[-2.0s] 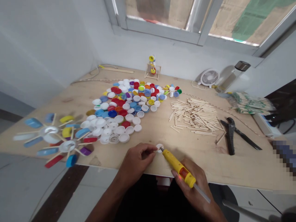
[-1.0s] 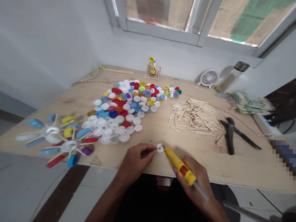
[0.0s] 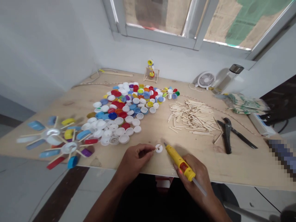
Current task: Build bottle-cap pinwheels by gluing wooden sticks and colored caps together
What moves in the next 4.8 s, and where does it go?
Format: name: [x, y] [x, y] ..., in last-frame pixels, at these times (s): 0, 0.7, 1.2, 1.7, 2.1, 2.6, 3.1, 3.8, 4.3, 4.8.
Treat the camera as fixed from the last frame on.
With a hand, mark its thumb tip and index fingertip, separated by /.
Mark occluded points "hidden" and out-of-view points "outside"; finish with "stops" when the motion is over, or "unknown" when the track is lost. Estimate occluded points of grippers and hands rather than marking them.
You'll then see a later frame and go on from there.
yellow hot glue gun: [180, 162] [237, 151] [238, 142] [233, 143] [236, 145] stops
short wooden stick: [155, 149] [156, 147] [156, 148] [154, 149] [165, 157] [168, 152] [165, 148] stops
left hand: [155, 152]/[158, 151] [154, 152]/[154, 150] [156, 152]/[155, 149] [154, 151]/[152, 149] [165, 158]/[161, 160] [159, 159]/[160, 159] [157, 150]/[159, 145] stops
right hand: [177, 167]/[181, 171] [236, 156]/[234, 150] [241, 153]/[238, 143] [244, 153]/[241, 142] [181, 163]/[175, 164] [167, 154]/[165, 158] [168, 148]/[167, 152] [167, 145]/[165, 149] stops

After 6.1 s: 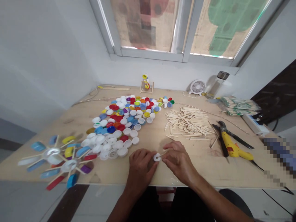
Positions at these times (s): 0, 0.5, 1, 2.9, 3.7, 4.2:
yellow hot glue gun: [232, 147] [232, 147] [232, 147] [227, 155] [173, 169] [172, 170]
short wooden stick: [162, 154] [163, 152] [160, 150] hidden [150, 159] [150, 159]
left hand: [155, 161]/[157, 155] [156, 161]/[156, 156] [151, 165]/[153, 160] [154, 161]/[156, 154] stops
right hand: [164, 159]/[163, 162] [184, 165]/[182, 166] [168, 167]/[163, 162] [223, 162]/[222, 156] [170, 175]/[177, 180] [169, 176]/[176, 181]

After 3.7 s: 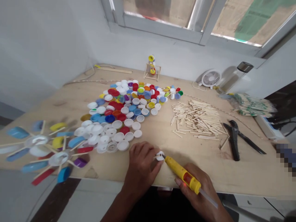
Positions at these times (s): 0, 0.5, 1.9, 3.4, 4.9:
yellow hot glue gun: [182, 174] [181, 174] [185, 176] [194, 187] [220, 180]
short wooden stick: [177, 134] [177, 134] hidden [163, 163] [162, 171]
left hand: [160, 158]/[162, 155] [160, 158]/[162, 155] [176, 134]/[176, 138] [167, 170]/[165, 164] [167, 173]/[165, 168]
right hand: [178, 179]/[185, 185] [177, 180]/[183, 184] [181, 180]/[187, 185] [186, 190]/[193, 195] [210, 179]/[209, 179]

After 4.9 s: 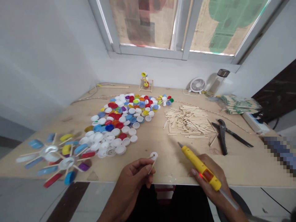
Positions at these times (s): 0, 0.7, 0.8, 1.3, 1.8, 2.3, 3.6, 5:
yellow hot glue gun: [201, 168] [230, 142] [233, 143] [232, 147] stops
short wooden stick: [152, 166] [160, 168] [161, 169] [160, 166] [157, 166] [175, 140] [156, 152] [159, 155]
left hand: [154, 165]/[154, 163] [160, 169]/[158, 166] [160, 169]/[158, 167] [161, 164]/[159, 166] [160, 170]/[158, 174] [146, 162]/[150, 153] [151, 158]/[153, 152] [151, 160]/[154, 153]
right hand: [193, 169]/[194, 170] [235, 150]/[230, 143] [235, 150]/[230, 142] [214, 167]/[208, 162] [159, 173]/[158, 176] [178, 142]/[179, 143] [160, 154]/[158, 157] [162, 156]/[161, 158]

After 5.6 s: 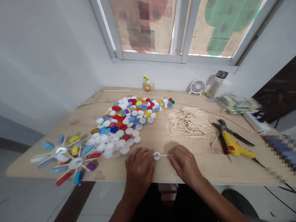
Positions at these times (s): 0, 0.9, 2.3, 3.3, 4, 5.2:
yellow hot glue gun: [233, 146] [233, 146] [233, 146] [233, 146] [233, 146] [222, 161]
short wooden stick: [175, 135] [175, 135] [169, 139] [170, 152] [164, 164] [164, 166]
left hand: [152, 161]/[154, 151] [157, 167]/[159, 154] [153, 166]/[154, 163] [165, 164]/[169, 159] [166, 165]/[165, 166] [167, 168]/[166, 167]
right hand: [171, 156]/[168, 157] [180, 162]/[176, 161] [173, 140]/[173, 142] [170, 152]/[170, 145] [167, 167]/[165, 156] unknown

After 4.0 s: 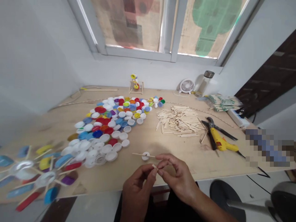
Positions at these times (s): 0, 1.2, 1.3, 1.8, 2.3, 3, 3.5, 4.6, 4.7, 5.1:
yellow hot glue gun: [221, 141] [211, 158] [210, 159] [181, 186] [179, 181] [180, 180] [186, 175] [219, 138] [218, 138] [216, 139]

